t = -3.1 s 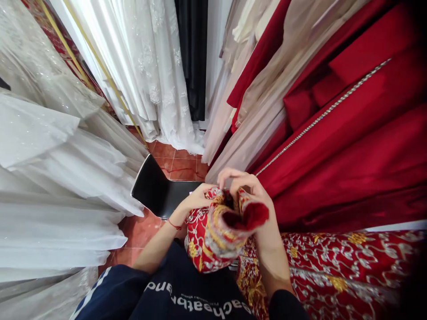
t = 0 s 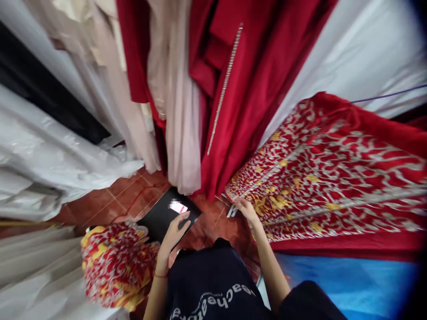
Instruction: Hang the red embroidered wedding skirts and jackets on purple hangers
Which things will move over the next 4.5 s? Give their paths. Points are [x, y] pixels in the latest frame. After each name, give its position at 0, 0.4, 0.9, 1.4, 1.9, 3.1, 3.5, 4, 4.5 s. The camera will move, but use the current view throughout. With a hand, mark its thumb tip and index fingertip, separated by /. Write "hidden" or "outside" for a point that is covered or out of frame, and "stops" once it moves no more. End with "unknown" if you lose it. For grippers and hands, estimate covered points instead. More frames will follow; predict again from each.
red embroidered drawstring skirt: [324, 182] [324, 182] [357, 196] [368, 198] [344, 178] [375, 190] [377, 188] [357, 174] [380, 180]
left hand: [190, 220]/[191, 212] [255, 205]/[256, 200] [309, 138]/[304, 126] [303, 124]/[301, 125] [257, 111]/[262, 125] [322, 133]/[322, 120] [316, 127]/[317, 117] [275, 122]/[268, 117] [332, 129]/[350, 108]
right hand: [238, 196]/[237, 196] [297, 162]/[292, 158] [324, 134]/[323, 136] [360, 138]/[346, 145] outside [339, 137]/[335, 134] [355, 140]/[339, 146] outside/[411, 168] [349, 140]/[344, 151]

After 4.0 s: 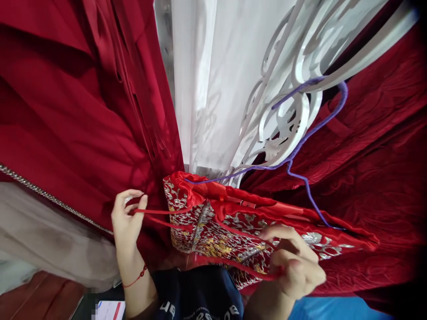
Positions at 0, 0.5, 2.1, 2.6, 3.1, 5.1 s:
red embroidered drawstring skirt: [250, 227] [266, 233] [241, 231] [237, 240] [242, 232] [241, 254]
left hand: [149, 198]/[140, 192] [193, 212]/[192, 194] [187, 198]/[191, 196] [145, 185]/[151, 189] [175, 215]/[152, 183] [173, 193]/[175, 194]
right hand: [285, 254]/[266, 265] [219, 213]/[220, 226] [203, 230]/[199, 212] unknown

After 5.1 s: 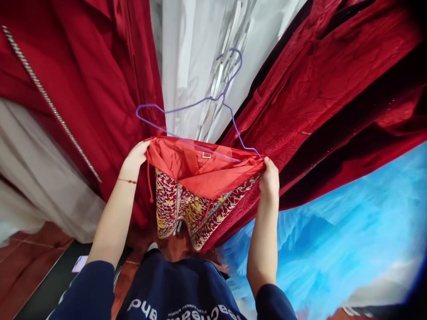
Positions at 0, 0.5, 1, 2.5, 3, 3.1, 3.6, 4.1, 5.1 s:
red embroidered drawstring skirt: [202, 185] [200, 204] [201, 260] [166, 256] [171, 238] [165, 234] [153, 229] [146, 223] [106, 287]
left hand: [156, 140]/[158, 142] [140, 161]/[143, 162] [91, 317]/[137, 269] [100, 314]/[100, 273] [77, 257]/[89, 262] unknown
right hand: [264, 158]/[259, 166] [269, 183]/[256, 188] [253, 244]/[250, 217] [193, 230]/[193, 212] [184, 188]/[191, 188] [173, 181]/[181, 186] [162, 207]/[164, 209] [166, 236]/[149, 225] [113, 296]/[125, 276]

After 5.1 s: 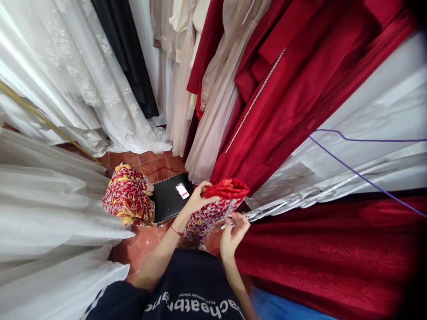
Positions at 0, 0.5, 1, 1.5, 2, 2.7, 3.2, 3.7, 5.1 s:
red embroidered drawstring skirt: [215, 208] [187, 168] [136, 153] [145, 187] [144, 188] [140, 185] [125, 187] [123, 188] [242, 205]
left hand: [223, 196]/[214, 186] [181, 158]/[168, 151] [85, 145]/[74, 146] [121, 184]/[117, 180] [128, 185]/[125, 178] [133, 187]/[127, 177] [119, 192]/[116, 182] [95, 196]/[101, 197] [178, 163]/[182, 160]
right hand: [227, 216]/[236, 214] [205, 184]/[210, 181] [167, 163]/[167, 153] [117, 208]/[113, 198] [126, 209]/[124, 194] [127, 210]/[125, 194] [130, 204]/[127, 191] [126, 201]/[125, 189] [327, 238]/[327, 198]

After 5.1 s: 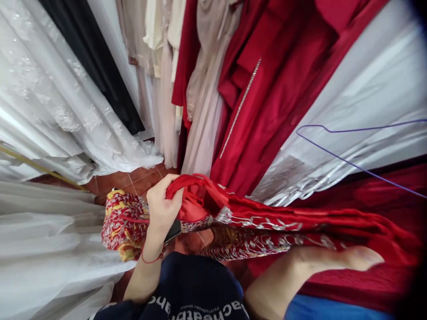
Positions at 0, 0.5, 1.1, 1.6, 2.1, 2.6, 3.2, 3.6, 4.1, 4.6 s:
red embroidered drawstring skirt: [257, 224] [287, 217] [296, 183] [281, 172] [282, 173] [281, 176] [283, 171] [292, 178] [308, 188] [337, 182]
left hand: [180, 188]/[184, 183] [257, 175]/[255, 177] [285, 156]/[280, 157] [280, 154]/[276, 156] [289, 146]/[280, 148] [296, 142]/[290, 143] [277, 138]/[273, 141] [286, 141]/[285, 142] [273, 136]/[267, 138] [306, 124]/[295, 124]
right hand: [348, 243]/[333, 199] [333, 224]/[348, 228] [298, 185]/[307, 174] [291, 168]/[291, 166] [287, 180]/[293, 182] [307, 207]/[304, 214] [394, 234]/[392, 241] [326, 211]/[327, 217] [370, 208]/[366, 214] outside

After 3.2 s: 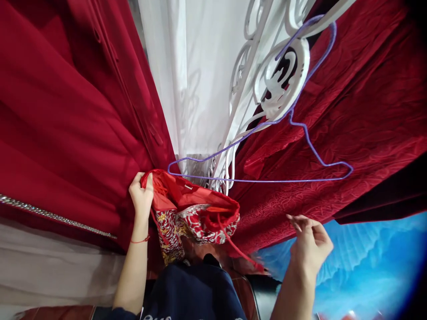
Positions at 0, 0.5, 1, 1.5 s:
red embroidered drawstring skirt: [191, 212] [204, 213] [223, 220] [239, 205]
left hand: [155, 175]/[154, 180] [165, 177]/[166, 176] [150, 170]/[147, 171] [165, 154]/[154, 158]
right hand: [290, 214]/[290, 217] [244, 212]/[249, 219] [272, 212]/[272, 216] [287, 163]/[285, 169]

